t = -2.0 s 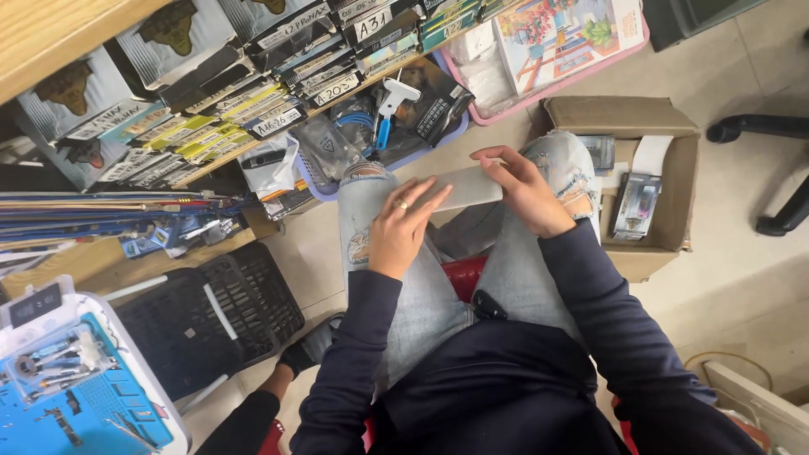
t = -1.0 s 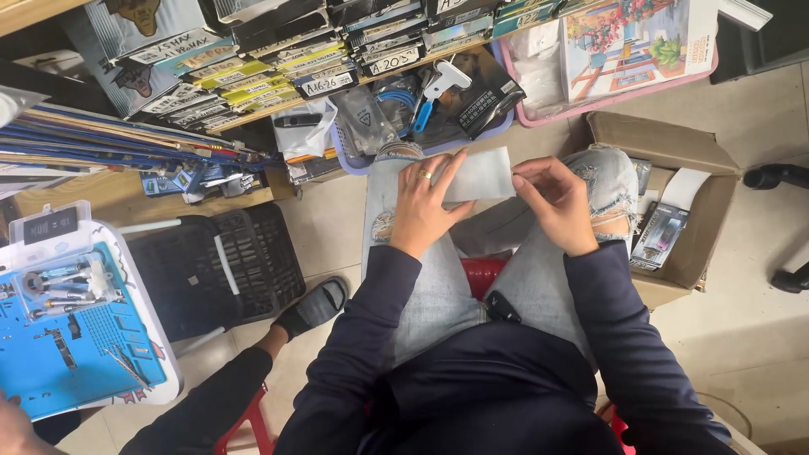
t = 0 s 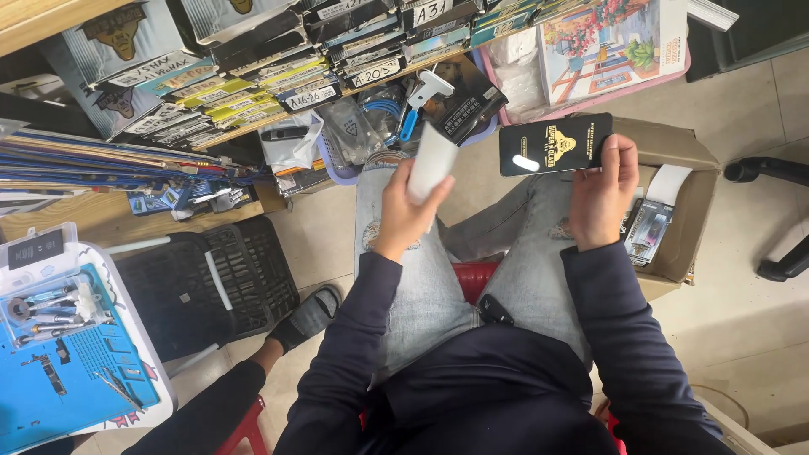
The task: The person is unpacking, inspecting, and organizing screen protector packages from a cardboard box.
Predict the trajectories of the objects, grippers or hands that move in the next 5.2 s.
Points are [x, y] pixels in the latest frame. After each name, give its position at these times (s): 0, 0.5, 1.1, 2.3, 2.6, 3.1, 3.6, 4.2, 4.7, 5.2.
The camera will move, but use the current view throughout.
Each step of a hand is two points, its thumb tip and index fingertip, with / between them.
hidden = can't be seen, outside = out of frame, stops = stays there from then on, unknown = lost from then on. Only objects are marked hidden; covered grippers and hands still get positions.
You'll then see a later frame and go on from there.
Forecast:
white protective sleeve: [429, 171] [451, 195] [466, 211] [439, 196] [440, 196] [436, 191] [436, 192] [447, 200] stops
black screen protector with gold logo: [555, 144] [501, 178] [498, 194] [471, 176] [470, 176] [464, 172] [468, 172] [480, 187] stops
left hand: [449, 184]/[430, 164] [453, 191]/[468, 197] [470, 192]/[501, 219] [440, 177]/[462, 181] [439, 177]/[465, 186] [431, 174]/[461, 175] [433, 178]/[458, 175] [454, 187]/[473, 200] [447, 182]/[468, 187] [449, 183]/[471, 203]
right hand: [607, 142]/[600, 143] [555, 156]/[544, 156] [539, 158]/[530, 150] [514, 189]/[487, 161] [508, 187]/[502, 142] [463, 234]/[446, 194] [468, 230]/[444, 217] [496, 197]/[507, 146] [474, 227]/[450, 204] [512, 184]/[510, 141]

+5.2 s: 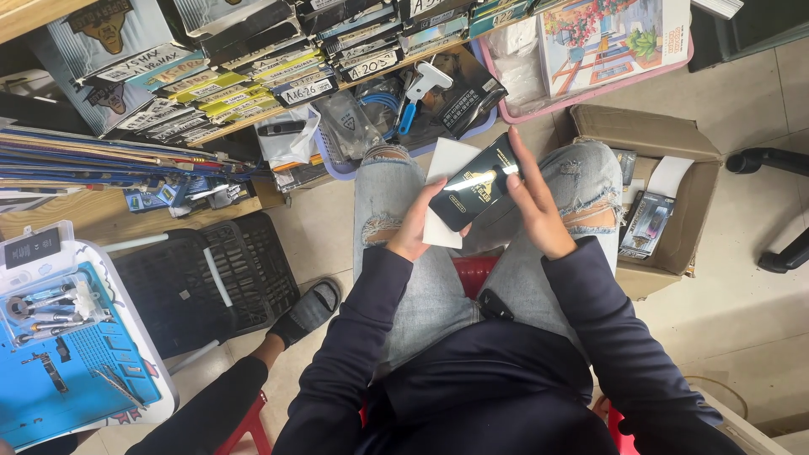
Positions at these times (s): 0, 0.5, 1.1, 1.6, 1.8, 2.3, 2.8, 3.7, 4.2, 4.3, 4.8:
white protective sleeve: [447, 192] [444, 189] [446, 190] [439, 185] [435, 185] [434, 184] [436, 186] [458, 224] [457, 241] [455, 241] [465, 256]
black screen protector with gold logo: [479, 182] [476, 180] [476, 182] [471, 175] [467, 174] [464, 170] [468, 171] [490, 213] [482, 241] [480, 240] [492, 255]
left hand: [448, 175]/[470, 195] [442, 168]/[464, 185] [442, 173]/[464, 193] [436, 166]/[458, 177] [430, 170]/[457, 182] [429, 169]/[454, 177] [431, 169]/[451, 172] [463, 204]/[487, 219] [446, 224]/[471, 225] [444, 226]/[465, 227] [467, 240]/[488, 242]
right hand: [512, 176]/[510, 132] [472, 222]/[448, 191] [522, 171]/[510, 137] [474, 214]/[457, 179] [489, 196]/[470, 166] [474, 209]/[469, 156] [464, 231]/[438, 221] [492, 223]/[494, 172] [469, 287]/[449, 254] [470, 286]/[449, 258] [522, 260]/[540, 211]

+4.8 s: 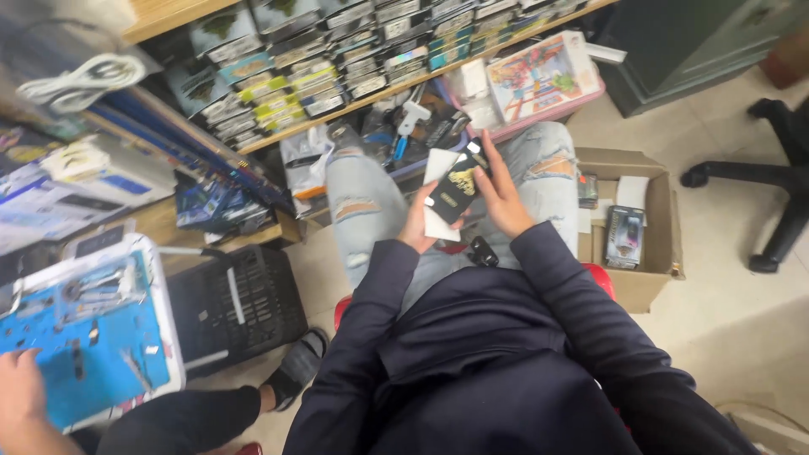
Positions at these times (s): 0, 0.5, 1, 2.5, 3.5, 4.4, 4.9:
black screen protector with gold logo: [460, 181] [460, 175] [461, 180] [463, 177] [453, 175] stops
left hand: [442, 177]/[460, 184] [432, 177]/[454, 180] [438, 180]/[460, 185] [437, 175]/[464, 179] [425, 180]/[450, 178] [418, 180]/[444, 176] [422, 173]/[444, 174]
right hand: [477, 167]/[483, 129] [453, 193]/[438, 169] [480, 164]/[482, 128] [470, 172]/[470, 134] [471, 175]/[441, 195] [464, 185]/[437, 179] [457, 192]/[435, 197]

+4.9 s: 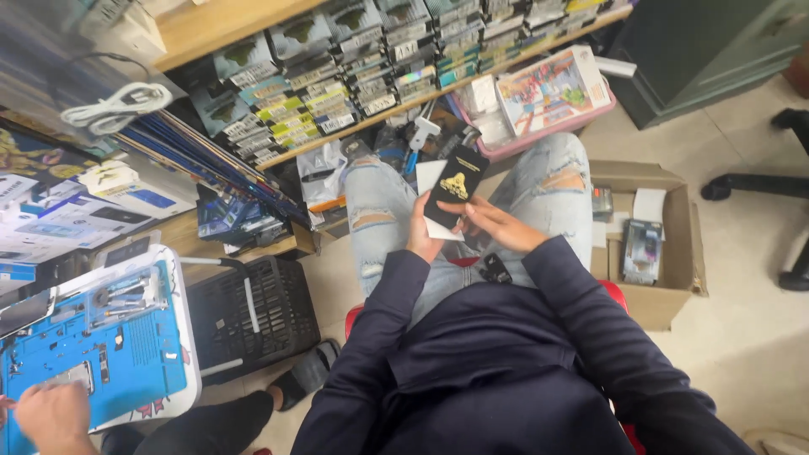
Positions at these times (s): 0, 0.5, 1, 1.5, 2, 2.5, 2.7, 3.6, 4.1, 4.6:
black screen protector with gold logo: [455, 187] [456, 185] [462, 185] [464, 188] [470, 192] stops
left hand: [431, 187]/[453, 188] [430, 187]/[448, 188] [437, 185]/[457, 186] [437, 190]/[455, 196] [447, 187]/[466, 195] [443, 188]/[462, 194] [447, 189]/[466, 194] [438, 188]/[458, 192] [444, 190]/[464, 191] [448, 187]/[468, 190]
right hand: [463, 207]/[442, 210] [463, 205]/[443, 229] [509, 170]/[470, 178] [470, 197]/[449, 181] [501, 170]/[483, 154] [472, 190]/[450, 188] [499, 172]/[481, 156] [464, 216]/[445, 208] [476, 199]/[463, 220] [511, 166]/[495, 152]

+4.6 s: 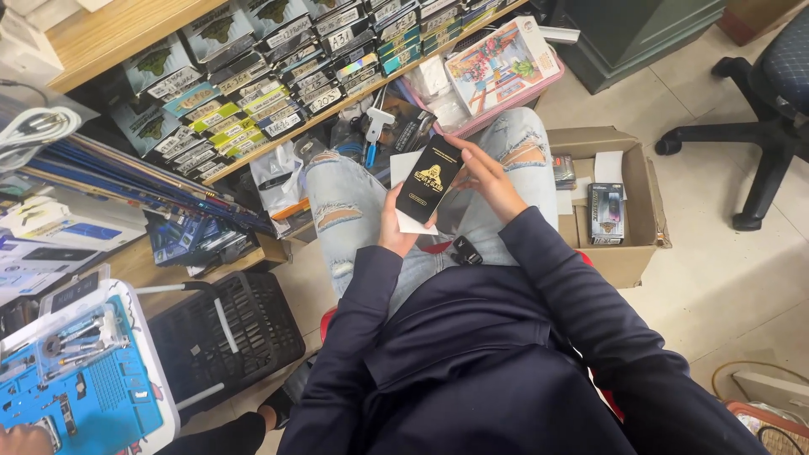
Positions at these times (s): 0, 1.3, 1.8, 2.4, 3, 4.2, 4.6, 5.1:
white protective sleeve: [412, 193] [409, 195] [410, 192] [414, 192] [420, 194] [431, 203] stops
black screen protector with gold logo: [430, 178] [427, 179] [428, 177] [433, 178] [437, 180] [480, 132] [470, 140] [470, 140]
left hand: [405, 179]/[425, 179] [397, 180]/[418, 180] [402, 179]/[422, 177] [407, 177]/[428, 182] [412, 180]/[431, 186] [443, 187]/[436, 198] stops
right hand: [464, 150]/[447, 137] [422, 202]/[410, 220] [436, 188]/[421, 201] [436, 186]/[430, 145] [454, 161]/[443, 145] [489, 141]/[488, 140] [474, 148]/[473, 137] [475, 151]/[474, 140]

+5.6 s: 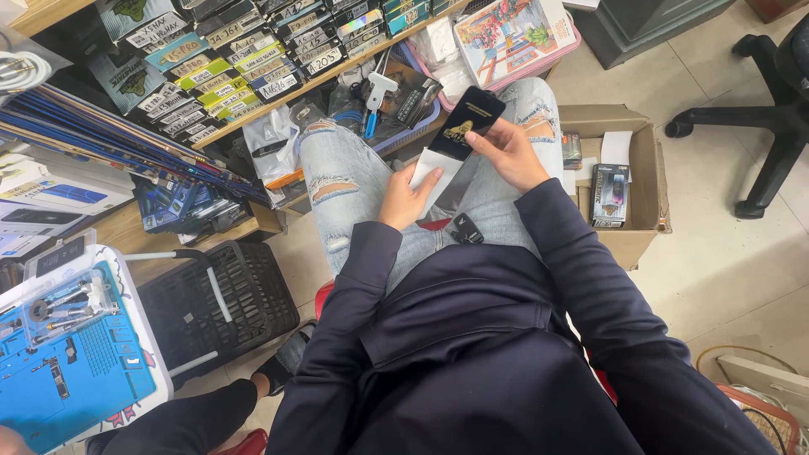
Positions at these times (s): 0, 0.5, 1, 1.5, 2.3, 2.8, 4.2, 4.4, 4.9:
white protective sleeve: [432, 182] [436, 185] [422, 145] [425, 168] [452, 156] [450, 157] [382, 73] [376, 52] [382, 53]
anti-static screen protector package: [611, 195] [611, 195] [611, 195] [601, 199] [588, 204] [576, 180] [485, 18] [493, 21] [480, 42]
left hand: [445, 162]/[438, 172] [452, 165]/[442, 182] [429, 150]/[426, 159] [430, 161]/[428, 162] [456, 155]/[458, 159] [454, 158]/[455, 161] [353, 72]/[344, 76] [351, 56]/[343, 62] [360, 56]/[353, 64]
right hand: [463, 134]/[461, 125] [468, 126]/[481, 84] [453, 132]/[441, 114] [615, 116]/[614, 121] [570, 212]/[597, 218] [560, 186]/[564, 200] [480, 31]/[481, 25] [485, 35]/[487, 37] [473, 58]/[476, 65]

